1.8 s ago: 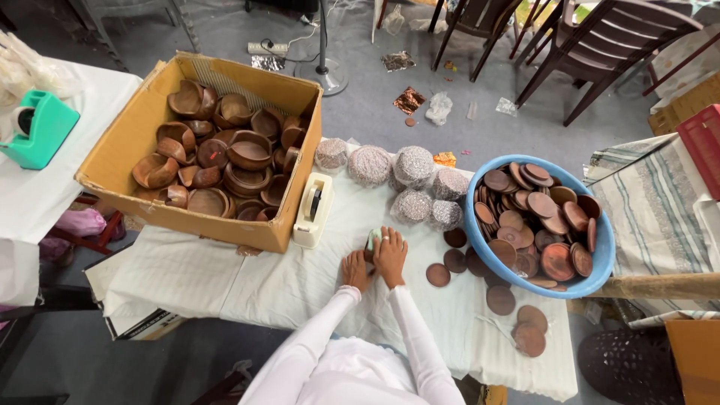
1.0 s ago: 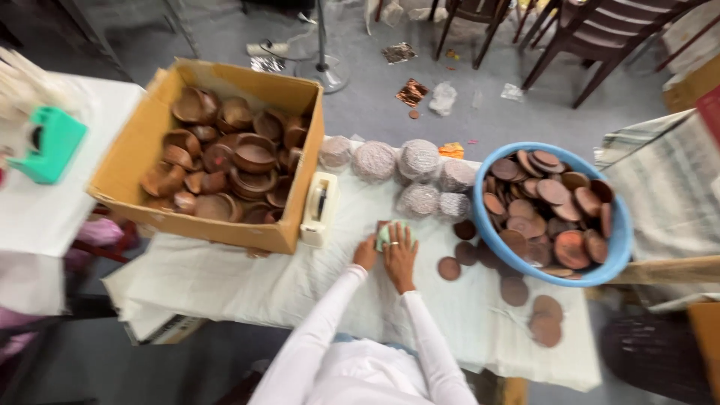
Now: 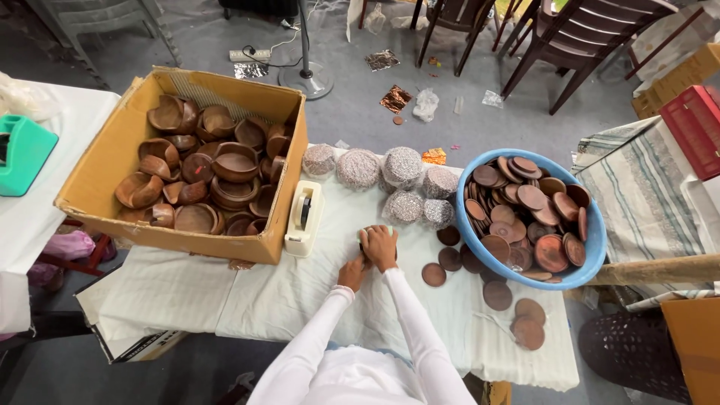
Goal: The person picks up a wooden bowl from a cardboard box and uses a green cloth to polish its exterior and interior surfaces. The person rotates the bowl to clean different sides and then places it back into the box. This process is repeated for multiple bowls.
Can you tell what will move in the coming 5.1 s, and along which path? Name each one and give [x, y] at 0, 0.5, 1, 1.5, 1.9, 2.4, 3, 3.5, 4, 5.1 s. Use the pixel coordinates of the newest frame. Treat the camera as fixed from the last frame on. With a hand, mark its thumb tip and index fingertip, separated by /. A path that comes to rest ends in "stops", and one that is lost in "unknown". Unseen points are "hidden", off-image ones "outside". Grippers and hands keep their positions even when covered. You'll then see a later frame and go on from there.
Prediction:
wooden bowl: [368, 249] [381, 247] [379, 259] [370, 251] [373, 260] [359, 253] [366, 240] [366, 252] [374, 256] [365, 260]
green cloth: [373, 254] [376, 257] [377, 249] [378, 241] [375, 244] [362, 241] [369, 242] [364, 237] [381, 237] [369, 253]
left hand: [371, 261]/[367, 257] [362, 260]/[363, 247] [381, 267]/[378, 261] [370, 259]/[370, 252] [373, 272]/[369, 264] [360, 270]/[358, 263] [359, 263]/[361, 252] [366, 259]/[364, 256] [376, 269]/[375, 261] [362, 281]/[364, 270]
right hand: [362, 231]/[365, 232] [368, 271]/[370, 249] [378, 234]/[384, 243] [374, 249]/[379, 230] [373, 241]/[376, 243] [363, 244]/[365, 227] [362, 258]/[364, 238] [363, 234]/[365, 233] [376, 237]/[380, 226] [364, 262]/[371, 243]

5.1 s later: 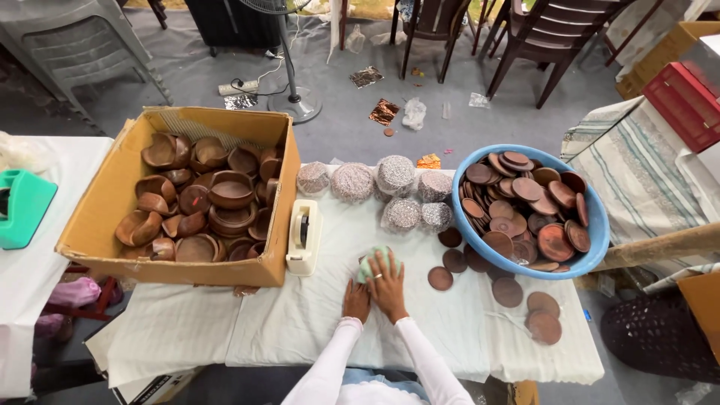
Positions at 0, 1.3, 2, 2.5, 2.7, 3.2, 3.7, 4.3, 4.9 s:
wooden bowl: [370, 272] [372, 266] [375, 269] [383, 266] [372, 276] [381, 285] stops
green cloth: [372, 264] [372, 268] [377, 267] [407, 235] [374, 271] [393, 269] [392, 270] [386, 267] [388, 260]
left hand: [370, 294]/[370, 282] [371, 289]/[373, 282] [373, 287]/[376, 280] [375, 283]/[372, 279] [383, 290]/[374, 285] [393, 302]/[382, 270] [386, 304]/[382, 261] [389, 305]/[376, 260] [381, 305]/[380, 253]
right hand: [368, 274]/[372, 254] [376, 265]/[380, 256] [386, 263]/[387, 258] [419, 234]/[408, 234] [374, 255]/[369, 253] [394, 261]/[388, 266] [393, 272]/[392, 265] [387, 265]/[389, 256] [387, 259]/[391, 254]

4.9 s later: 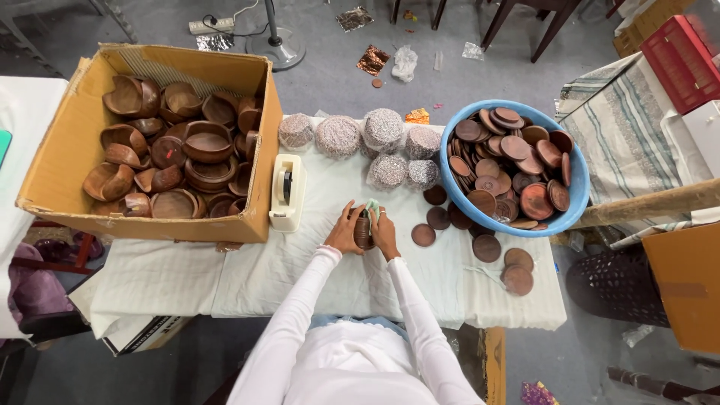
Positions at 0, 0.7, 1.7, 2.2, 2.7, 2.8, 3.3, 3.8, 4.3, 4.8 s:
wooden bowl: [362, 230] [362, 223] [365, 222] [358, 222] [366, 225] [368, 227] [370, 222] [377, 226] [369, 227] [369, 224]
green cloth: [372, 210] [372, 208] [354, 226] [347, 223] [357, 217] [364, 215] [375, 221] [371, 218] [359, 220] [361, 220]
left hand: [364, 254]/[364, 203] [367, 243]/[360, 198] [354, 224]/[352, 208] [356, 226]/[347, 209] [373, 241]/[357, 212] [370, 234]/[353, 210] [378, 240]/[361, 203] [370, 226]/[361, 209] [364, 232]/[356, 211] [370, 248]/[358, 208]
right hand: [371, 210]/[375, 204] [372, 213]/[379, 201] [350, 231]/[362, 225] [341, 234]/[351, 231] [340, 223]/[358, 220] [345, 210]/[354, 220] [374, 242]/[377, 226] [357, 223]/[363, 226] [347, 236]/[356, 234] [346, 245]/[360, 229]

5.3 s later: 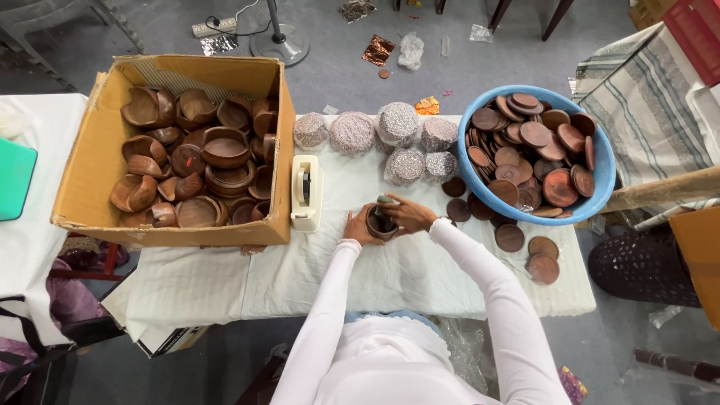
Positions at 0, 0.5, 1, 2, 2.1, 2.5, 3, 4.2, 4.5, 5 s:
green cloth: [384, 206] [374, 215] [373, 213] [369, 215] [369, 219] [369, 220] hidden [365, 215] [366, 223] [361, 222]
left hand: [385, 244]/[376, 204] [376, 231]/[370, 204] [382, 236]/[367, 206] [369, 221]/[364, 205] [375, 233]/[366, 203] [375, 231]/[368, 203] [384, 242]/[364, 201] [385, 236]/[360, 202] [381, 249]/[365, 209] [378, 246]/[358, 210]
right hand: [390, 240]/[380, 212] [367, 230]/[374, 226] [354, 227]/[369, 230] [366, 230]/[371, 226] [368, 235]/[376, 231] [364, 231]/[376, 231] [356, 200]/[356, 217] [355, 192]/[356, 210] [356, 231]/[364, 231] [357, 229]/[364, 227]

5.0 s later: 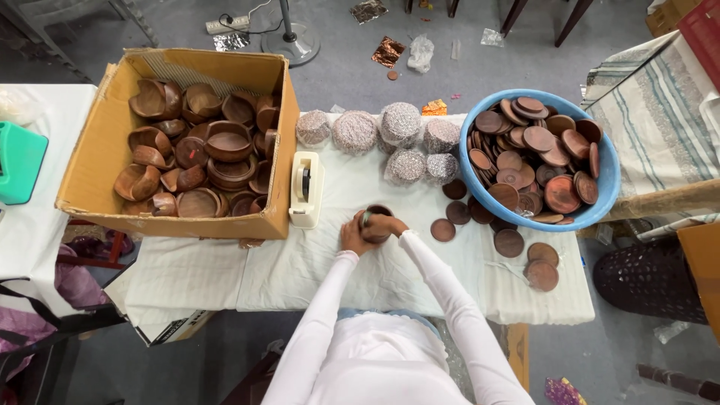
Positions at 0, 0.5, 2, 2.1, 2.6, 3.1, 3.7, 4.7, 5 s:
left hand: [381, 244]/[363, 207] [381, 244]/[363, 207] [383, 244]/[364, 206] [384, 243]/[364, 205] [381, 244]/[362, 208] [380, 248]/[365, 207] [375, 249]/[359, 209] [370, 241]/[360, 201] [367, 237]/[362, 203]
right hand: [361, 227]/[368, 225] [370, 237]/[373, 235] [379, 217]/[376, 211] [378, 222]/[379, 221] [365, 224]/[370, 224] [373, 222]/[376, 222] [367, 219]/[371, 222] [363, 229]/[364, 229] [363, 231]/[363, 227]

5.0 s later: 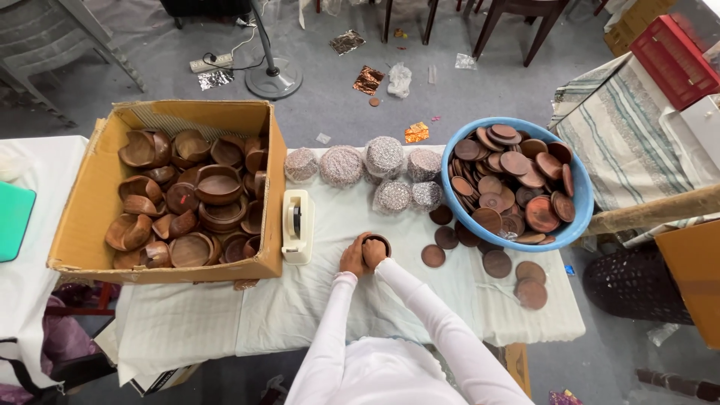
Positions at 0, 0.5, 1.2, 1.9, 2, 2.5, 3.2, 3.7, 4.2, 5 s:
left hand: [376, 266]/[369, 232] [379, 270]/[370, 234] [381, 270]/[371, 231] [385, 269]/[372, 230] [385, 270]/[373, 230] [386, 268]/[362, 236] [376, 269]/[369, 237] [376, 276]/[367, 237] [378, 264]/[358, 241] [382, 268]/[360, 240]
right hand: [369, 258]/[369, 254] [361, 243]/[367, 242] [371, 252]/[372, 249] [369, 251]/[370, 251] [370, 258]/[370, 255] [363, 248]/[369, 247] [365, 253]/[367, 250] [367, 255]/[366, 251] [364, 247]/[370, 245] [366, 244]/[371, 245]

